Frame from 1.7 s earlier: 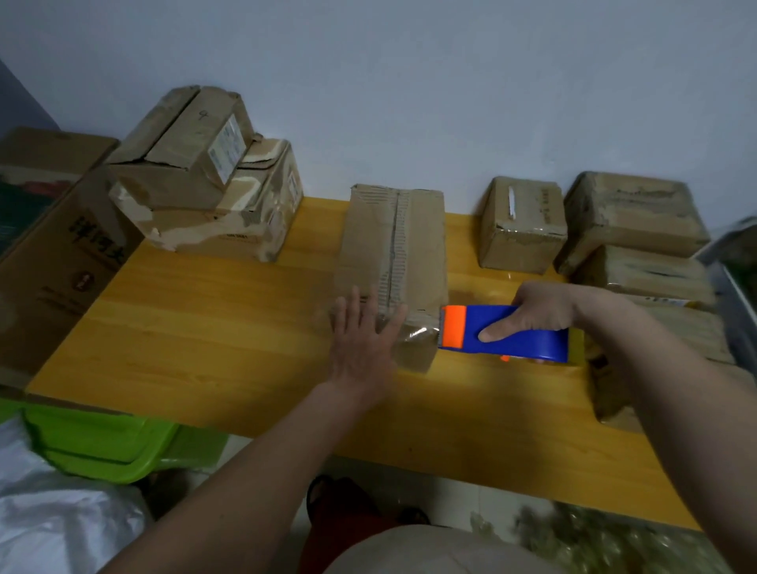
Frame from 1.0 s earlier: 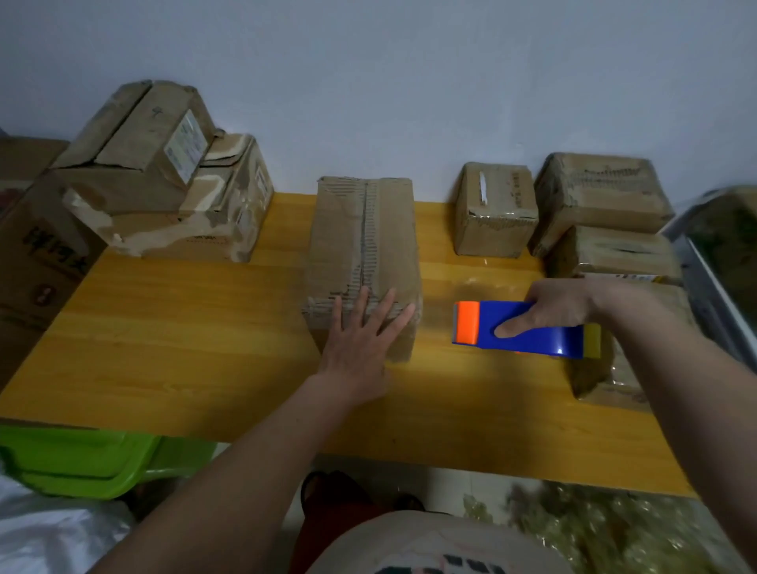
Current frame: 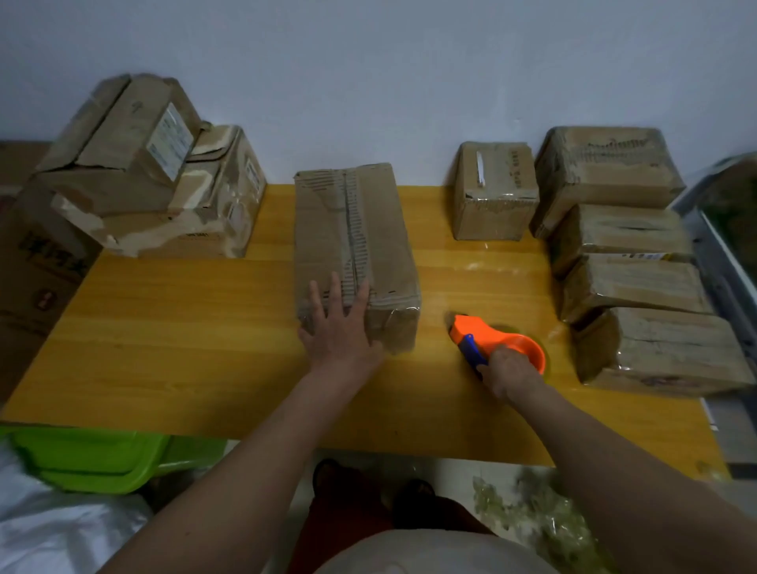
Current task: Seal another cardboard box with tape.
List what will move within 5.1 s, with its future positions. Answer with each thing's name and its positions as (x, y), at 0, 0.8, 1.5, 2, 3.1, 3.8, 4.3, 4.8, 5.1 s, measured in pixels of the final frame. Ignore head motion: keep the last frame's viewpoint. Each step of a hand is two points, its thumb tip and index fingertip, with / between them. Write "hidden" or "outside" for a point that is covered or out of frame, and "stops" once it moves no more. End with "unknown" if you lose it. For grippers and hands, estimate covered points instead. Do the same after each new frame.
large brown cardboard box with torn seam: (355, 254) (323, 272) (313, 280) (315, 278) (315, 272) (320, 265) (326, 273) (323, 271) (321, 285)
blue and orange tape dispenser: (496, 349) (479, 347) stops
left hand: (375, 337)/(362, 274) (351, 352)/(349, 322) (364, 360)/(378, 279) (388, 328)/(378, 244) (388, 311)/(381, 237) (356, 301)/(377, 247) (285, 242)/(276, 213) (296, 301)/(279, 256) (330, 380)/(305, 298)
right hand: (479, 363)/(499, 357) (432, 251)/(417, 248) (399, 234)/(386, 271) (387, 227)/(407, 206) (412, 276)/(410, 269) (400, 281)/(422, 290) (369, 280)/(361, 288) (363, 265)/(380, 249) (405, 262)/(402, 250)

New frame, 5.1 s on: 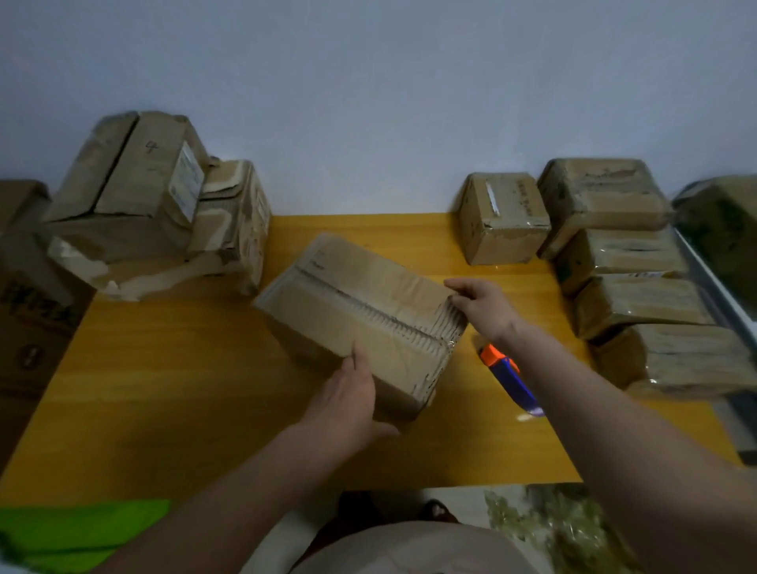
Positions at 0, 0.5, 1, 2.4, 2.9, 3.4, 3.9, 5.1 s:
large brown cardboard box with torn seam: (361, 322) (357, 317) (368, 316) (378, 313) (378, 313) (378, 313) (374, 310) (370, 302)
blue and orange tape dispenser: (513, 376) (513, 376) (534, 369) (534, 327) (511, 302) (494, 273) (490, 265) (521, 334)
left hand: (403, 423)/(361, 339) (436, 387)/(427, 305) (470, 336)/(455, 271) (465, 259)/(467, 262) (436, 217)/(435, 219) (436, 218)/(437, 222) (416, 221)/(393, 198) (439, 309)/(466, 268)
right hand: (455, 297)/(446, 284) (449, 309)/(465, 296) (512, 388)/(543, 378) (519, 334)/(512, 342) (492, 300)/(487, 315) (475, 263)/(474, 292) (474, 246)/(471, 283) (509, 317)/(498, 347)

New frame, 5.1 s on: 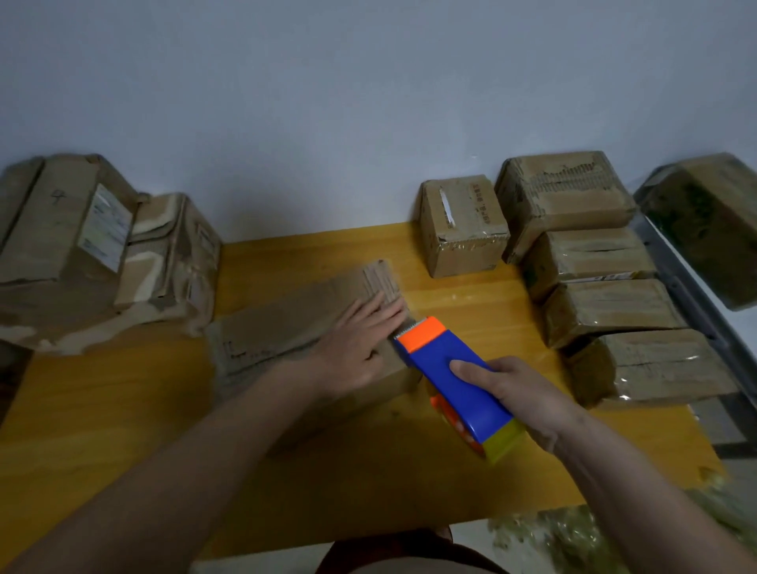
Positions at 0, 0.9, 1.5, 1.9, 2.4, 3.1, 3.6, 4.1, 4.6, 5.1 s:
large brown cardboard box with torn seam: (310, 347) (320, 359) (320, 368) (320, 368) (319, 367) (312, 370) (311, 365) (310, 366) (310, 364) (306, 362)
blue and orange tape dispenser: (459, 385) (500, 458) (514, 433) (530, 384) (523, 377) stops
left hand: (382, 349)/(408, 302) (409, 367)/(411, 311) (432, 352)/(410, 303) (440, 345)/(409, 311) (424, 344)/(378, 294) (424, 373)/(383, 305) (417, 384)/(388, 310) (399, 406)/(388, 322) (397, 403)/(369, 314) (398, 403)/(372, 315)
right hand: (446, 365)/(441, 395) (487, 439)/(498, 477) (496, 407)/(524, 432) (510, 400)/(532, 392) (438, 357)/(423, 335) (413, 311)/(416, 300) (380, 290)/(381, 273) (357, 288)/(362, 279) (387, 278)/(383, 282) (405, 355)/(409, 331)

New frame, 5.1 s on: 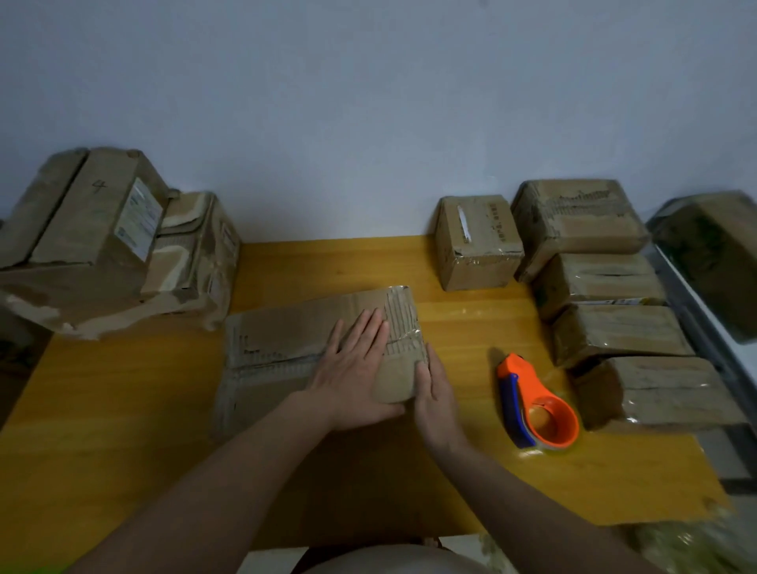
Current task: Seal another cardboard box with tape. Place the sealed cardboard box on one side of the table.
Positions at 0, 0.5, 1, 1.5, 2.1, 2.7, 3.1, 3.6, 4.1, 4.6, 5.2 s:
large brown cardboard box with torn seam: (322, 361) (332, 365) (361, 313) (356, 271) (360, 227) (357, 236) stops
small cardboard box marked 4: (80, 222) (80, 222) (80, 222) (80, 222) (80, 222) (80, 222) (81, 227) (133, 258) (342, 381) (404, 414) (404, 414)
left hand: (411, 407)/(389, 320) (252, 385)/(203, 383) (292, 351)/(257, 311) (284, 311)/(292, 269) (285, 261)/(290, 227) outside outside/(11, 253) (100, 333)/(113, 294) (257, 361)/(261, 351) (359, 441)/(335, 424) (407, 463)/(385, 388)
right hand: (420, 360)/(424, 338) (431, 358)/(422, 351) (461, 297)/(462, 299) (423, 292)/(414, 265) (416, 247)/(391, 203) (160, 273)/(135, 235) (68, 249)/(107, 241) (162, 276)/(196, 264) (411, 381)/(402, 364) (462, 377)/(459, 379) (515, 393)/(538, 395)

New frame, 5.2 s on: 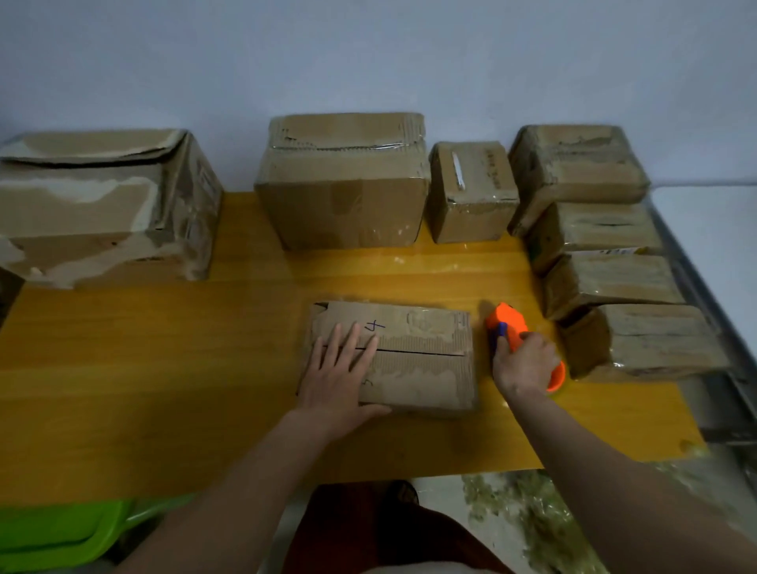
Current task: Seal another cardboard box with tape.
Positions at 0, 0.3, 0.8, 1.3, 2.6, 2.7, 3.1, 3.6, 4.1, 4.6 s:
blue and orange tape dispenser: (520, 343) (520, 348) (520, 344) (472, 341) (436, 370) (431, 364) (399, 342) (387, 333) stops
left hand: (394, 404)/(373, 331) (395, 399)/(372, 337) (399, 393)/(377, 334) (399, 317)/(405, 316) (318, 335)/(326, 339) (309, 332)/(316, 337) (290, 337)/(302, 345) (293, 337)/(305, 357) (315, 351)/(305, 332) (354, 402)/(328, 313)
right hand: (505, 339)/(528, 342) (506, 371)/(517, 370) (563, 310)/(562, 351) (496, 298)/(502, 349) (430, 386)/(425, 368) (419, 378)/(420, 363) (370, 351)/(391, 342) (349, 338)/(380, 330) stops

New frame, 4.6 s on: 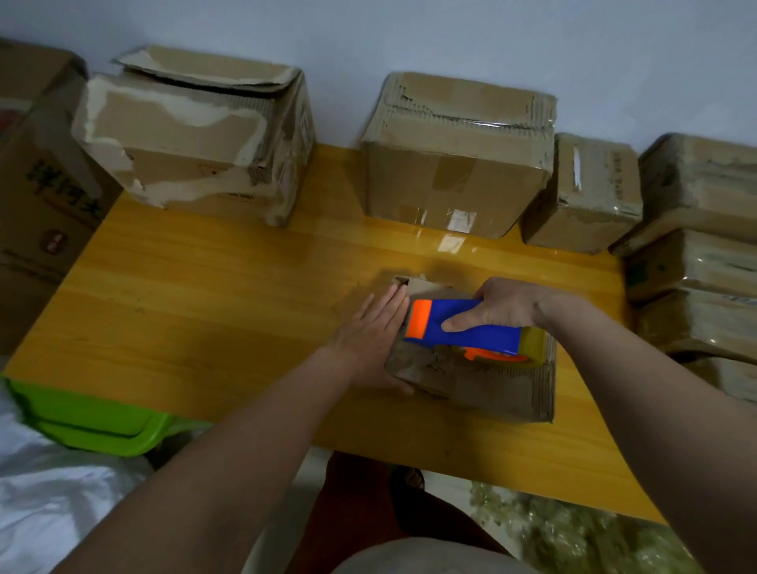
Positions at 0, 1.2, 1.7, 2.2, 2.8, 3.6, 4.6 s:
blue and orange tape dispenser: (473, 329) (539, 343) (547, 336) (630, 357) (635, 357) (682, 384) (662, 364)
small cardboard box marked 4: (470, 357) (468, 341) (468, 339) (473, 339) (466, 330) (454, 334) (449, 340)
left hand: (415, 388)/(407, 292) (462, 396)/(465, 300) (460, 388)/(461, 297) (460, 390)/(459, 301) (537, 410)/(542, 308) (519, 408)/(518, 311) (547, 405)/(533, 306)
right hand: (438, 323)/(465, 322) (500, 339)/(529, 336) (510, 336)/(535, 338) (594, 363)/(618, 359) (599, 360)/(614, 362) (656, 390)/(650, 390) (595, 357)/(606, 350)

